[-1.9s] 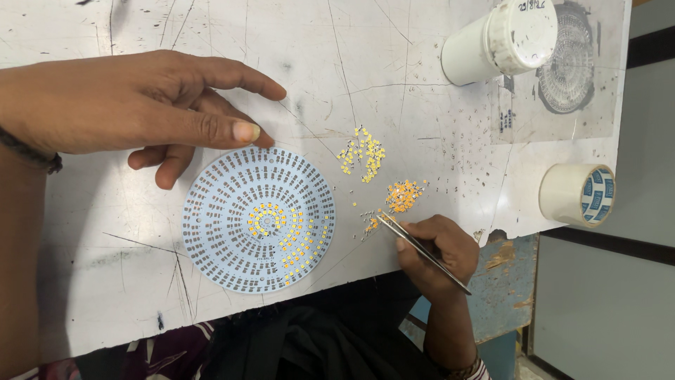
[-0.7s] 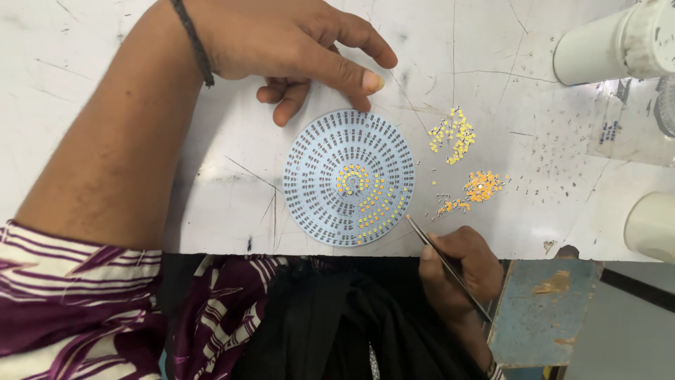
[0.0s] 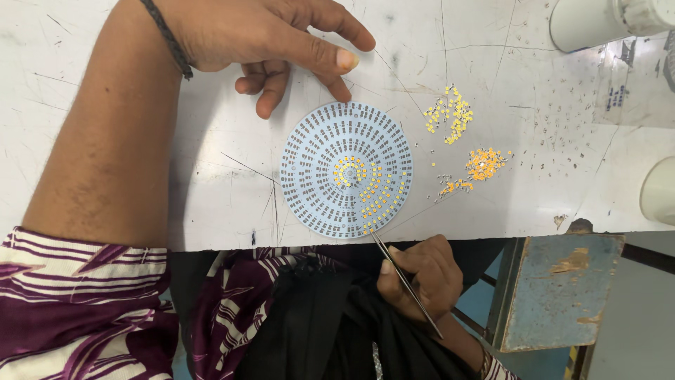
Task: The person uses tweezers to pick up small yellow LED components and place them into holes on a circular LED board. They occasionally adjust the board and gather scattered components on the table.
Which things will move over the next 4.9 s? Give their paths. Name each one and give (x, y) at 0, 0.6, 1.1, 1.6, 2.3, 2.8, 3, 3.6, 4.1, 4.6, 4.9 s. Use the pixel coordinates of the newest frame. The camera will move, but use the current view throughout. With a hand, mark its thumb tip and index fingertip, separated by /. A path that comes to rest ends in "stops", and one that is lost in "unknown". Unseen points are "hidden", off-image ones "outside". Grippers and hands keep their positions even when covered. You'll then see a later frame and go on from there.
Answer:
metal tweezers: (407, 285) (517, 229) (480, 263) (466, 252) (462, 254) (408, 283) (407, 281) (462, 256) (462, 255) (457, 249) (457, 250)
small yellow-orange LED chip: hidden hidden (428, 200) (428, 200) (425, 200) (373, 227) (373, 226) hidden hidden hidden hidden
left hand: (336, 83)/(354, 42) (327, 60)/(351, 41) (325, 59)/(346, 42) (323, 57)/(347, 42) (326, 57)/(352, 42) (335, 63)/(358, 45) stops
right hand: (386, 255)/(396, 256) (500, 201)/(513, 202) (459, 234)/(470, 232) (448, 230)/(461, 223) (441, 233)/(453, 228) (388, 255)/(400, 253) (387, 254)/(397, 252) (441, 227)/(452, 230) (442, 229)/(452, 225) (438, 227)/(451, 221) (436, 226)/(449, 219)

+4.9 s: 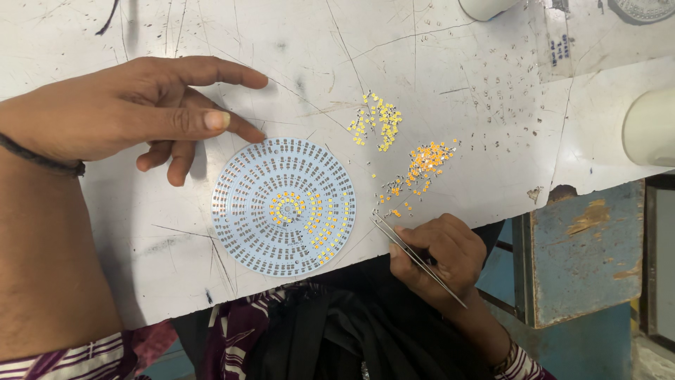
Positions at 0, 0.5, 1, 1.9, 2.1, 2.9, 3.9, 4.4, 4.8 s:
metal tweezers: (419, 261) (432, 256) (430, 244) (385, 298) (384, 297) (426, 246) (399, 283) (390, 284) (456, 253)
small yellow-orange LED chip: hidden hidden (386, 197) (336, 253) (336, 252) hidden hidden hidden hidden
small yellow-orange LED chip: hidden hidden hidden hidden hidden (377, 195) (340, 247) (335, 245) hidden
left hand: (227, 117)/(255, 85) (223, 117)/(256, 81) (223, 114)/(258, 78) (222, 125)/(255, 88) (224, 125)/(256, 88) (225, 118)/(260, 81) (219, 126)/(255, 88) (219, 124)/(254, 88) (211, 111)/(249, 80)
right hand: (395, 240)/(404, 231) (406, 232)/(416, 225) (404, 221)/(414, 216) (363, 272)/(369, 267) (360, 273)/(368, 269) (401, 221)/(414, 218) (369, 262)/(378, 256) (363, 261)/(371, 258) (431, 232)/(440, 227)

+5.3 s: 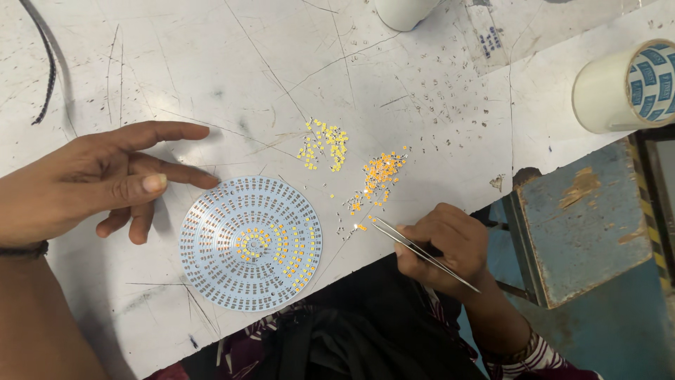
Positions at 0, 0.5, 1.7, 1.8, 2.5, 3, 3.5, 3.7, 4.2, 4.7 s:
metal tweezers: (424, 254) (428, 256) (428, 256) (428, 255) (423, 252) (421, 251) (378, 276) (376, 277) (430, 242) (409, 241)
small yellow-orange LED chip: hidden hidden (368, 219) (368, 219) (368, 219) (366, 218) (315, 258) (314, 259) hidden hidden
right hand: (400, 239)/(409, 232) (398, 242)/(405, 235) (398, 239)/(405, 233) (400, 238)/(406, 230) (397, 237)/(402, 229) (397, 236)/(402, 229) (348, 272)/(348, 261) (347, 271)/(346, 260) (399, 229)/(401, 218) (380, 234)/(384, 217)

